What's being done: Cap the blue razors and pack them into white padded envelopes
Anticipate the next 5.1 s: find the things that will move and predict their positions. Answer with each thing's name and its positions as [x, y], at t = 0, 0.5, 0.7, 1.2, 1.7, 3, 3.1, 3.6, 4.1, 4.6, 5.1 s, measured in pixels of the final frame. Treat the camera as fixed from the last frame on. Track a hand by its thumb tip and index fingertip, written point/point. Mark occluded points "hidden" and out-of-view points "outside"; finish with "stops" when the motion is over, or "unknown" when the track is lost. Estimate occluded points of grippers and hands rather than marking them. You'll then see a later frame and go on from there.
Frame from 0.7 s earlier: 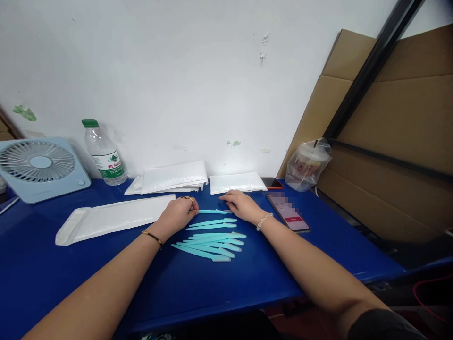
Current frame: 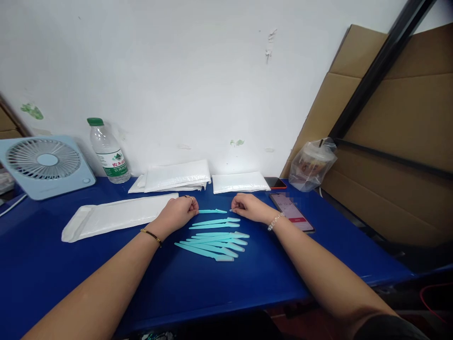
bunch of blue razors: [214, 246] [214, 246] [214, 246] [214, 246] [214, 246] [216, 244] [218, 236] [224, 223] [218, 220] [224, 221] [215, 203]
left hand: [195, 211]/[194, 215] [196, 211]/[194, 215] [196, 212]/[194, 215] [198, 212]/[196, 215] [212, 218]/[210, 213] [208, 261]/[220, 212] [210, 255]/[219, 214] [211, 229]/[215, 221] [215, 228]/[214, 223] [217, 228]/[215, 220] [227, 217]/[218, 230]
right hand: [235, 210]/[233, 210] [235, 206]/[231, 204] [232, 209]/[231, 210] [229, 212]/[227, 212] [222, 218]/[219, 215] [222, 217]/[218, 214] [223, 212]/[219, 212] [224, 207]/[220, 208] [218, 225]/[220, 219] [241, 221]/[232, 215] [214, 196]/[207, 174]

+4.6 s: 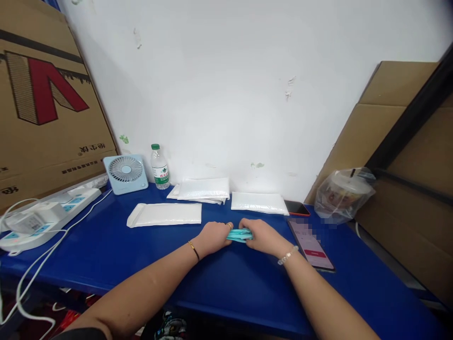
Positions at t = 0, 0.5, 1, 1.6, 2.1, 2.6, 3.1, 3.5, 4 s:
white padded envelope: [165, 214] [165, 214] [165, 214] [164, 215] [197, 195] [216, 199] [218, 222] [218, 211] [221, 203]
bunch of blue razors: [236, 235] [228, 219] [226, 225] [247, 218] [252, 216] [252, 216] [257, 218] [277, 197] [263, 178]
left hand: [230, 240]/[229, 232] [238, 232]/[229, 242] [236, 238]/[234, 237] [192, 215]/[191, 200] [192, 190]/[191, 191] [201, 193]/[182, 176] [215, 235]/[228, 204] [216, 222]/[221, 207] [217, 220]/[218, 201]
right hand: [251, 239]/[243, 231] [225, 214]/[222, 195] [224, 222]/[218, 206] [236, 209]/[237, 212] [240, 208]/[239, 206] [239, 213]/[242, 213] [242, 222]/[249, 220] [268, 183]/[264, 194] [265, 160]/[254, 176]

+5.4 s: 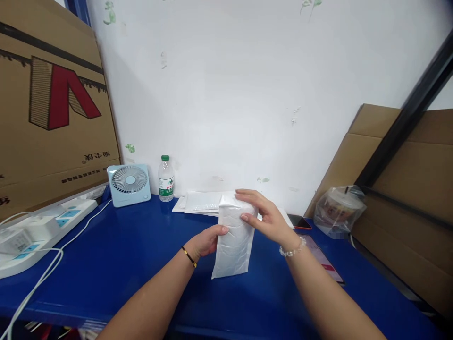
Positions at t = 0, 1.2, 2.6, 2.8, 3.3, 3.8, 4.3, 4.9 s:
white padded envelope: [234, 237] [264, 214] [268, 216] stops
white padded envelope: [205, 201] [215, 200] [203, 206] [196, 202] [165, 194] [155, 222] [148, 240] [148, 240]
bunch of blue razors: hidden hidden [236, 236] [235, 235] [236, 236] [236, 236] [250, 235] [250, 246]
left hand: [230, 228]/[244, 226] [206, 206]/[202, 203] [206, 196]/[202, 181] [203, 200]/[200, 177] [168, 193]/[172, 169] unknown
right hand: [245, 216]/[237, 199] [265, 223]/[258, 213] [236, 244]/[236, 225] [237, 243]/[236, 226] unknown

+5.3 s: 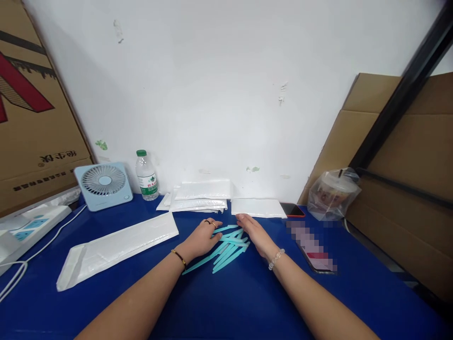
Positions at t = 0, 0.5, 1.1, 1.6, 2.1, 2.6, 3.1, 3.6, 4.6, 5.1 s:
bunch of blue razors: [228, 246] [225, 257] stops
blue razor: hidden [226, 234] [223, 229] [219, 226] [219, 225] [219, 225] [219, 225] hidden hidden hidden
blue razor: hidden hidden hidden hidden [224, 244] [229, 243] [229, 238] [217, 227] hidden hidden
blue razor: hidden hidden hidden hidden hidden hidden hidden hidden [235, 240] [227, 232]
left hand: [222, 234]/[224, 225] [220, 235]/[220, 235] [217, 229]/[216, 231] [219, 228]/[217, 229] [216, 227]/[216, 226] [224, 242]/[221, 243] [222, 238]/[219, 241] [215, 230]/[215, 224] [229, 247]/[224, 246] [218, 232]/[216, 236]
right hand: [242, 215]/[236, 215] [234, 234]/[233, 232] [235, 231]/[237, 232] [228, 243]/[231, 242] [241, 229]/[244, 230] [237, 244]/[239, 243] [240, 238]/[242, 237] [242, 225]/[238, 221] [247, 236]/[248, 235] [242, 232]/[241, 228]

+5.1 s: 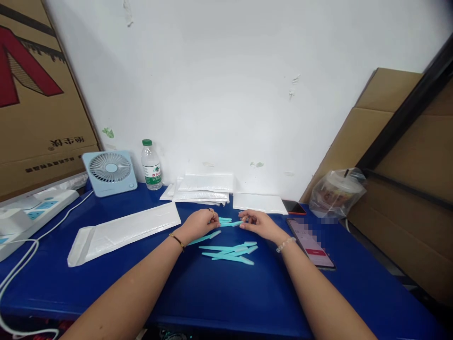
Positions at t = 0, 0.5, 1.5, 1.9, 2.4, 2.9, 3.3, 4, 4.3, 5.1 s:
blue razor: hidden hidden hidden hidden [236, 254] [236, 254] [232, 243] hidden hidden hidden
blue razor: [229, 258] [229, 258] [229, 258] [229, 258] [229, 258] [229, 258] [229, 258] [231, 259] [231, 248] [227, 210]
left hand: [220, 223]/[217, 227] [212, 226]/[208, 224] [221, 222]/[220, 219] [226, 231]/[224, 234] [223, 229]/[220, 228] [216, 225]/[215, 225] [229, 234]/[226, 234] [226, 262]/[223, 251] [221, 249]/[221, 250] [223, 215]/[225, 221]
right hand: [242, 225]/[242, 221] [249, 217]/[247, 217] [248, 241]/[248, 238] [244, 233]/[246, 234] [240, 247]/[241, 241] [248, 224]/[249, 224] [250, 252]/[251, 247] [244, 263]/[245, 252] [243, 251]/[241, 250] [252, 210]/[250, 208]

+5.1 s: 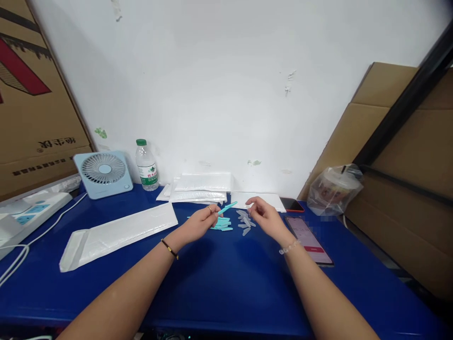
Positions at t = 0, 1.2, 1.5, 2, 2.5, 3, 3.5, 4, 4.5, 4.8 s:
bunch of blue razors: [220, 224] [220, 224] [220, 224] [220, 224] [220, 224] [218, 215] stops
blue razor: [224, 210] [226, 217] [227, 217] [226, 221] [224, 245] stops
clear razor cap: [249, 206] [244, 213] [241, 214] [235, 218] [240, 249] stops
left hand: [220, 215]/[222, 221] [221, 218]/[221, 224] [222, 218]/[221, 224] [223, 221]/[221, 227] [217, 233]/[218, 234] [215, 227]/[218, 219] [214, 225]/[220, 225] [219, 229]/[217, 230] [220, 229]/[219, 228] [220, 227]/[219, 226]
right hand: [249, 210]/[247, 207] [248, 206]/[249, 211] [245, 209]/[245, 213] [238, 213]/[239, 219] [250, 232]/[244, 231] [243, 232]/[239, 234] [242, 230]/[238, 231] [245, 236]/[243, 234] [242, 230]/[238, 228] [242, 229]/[237, 228]

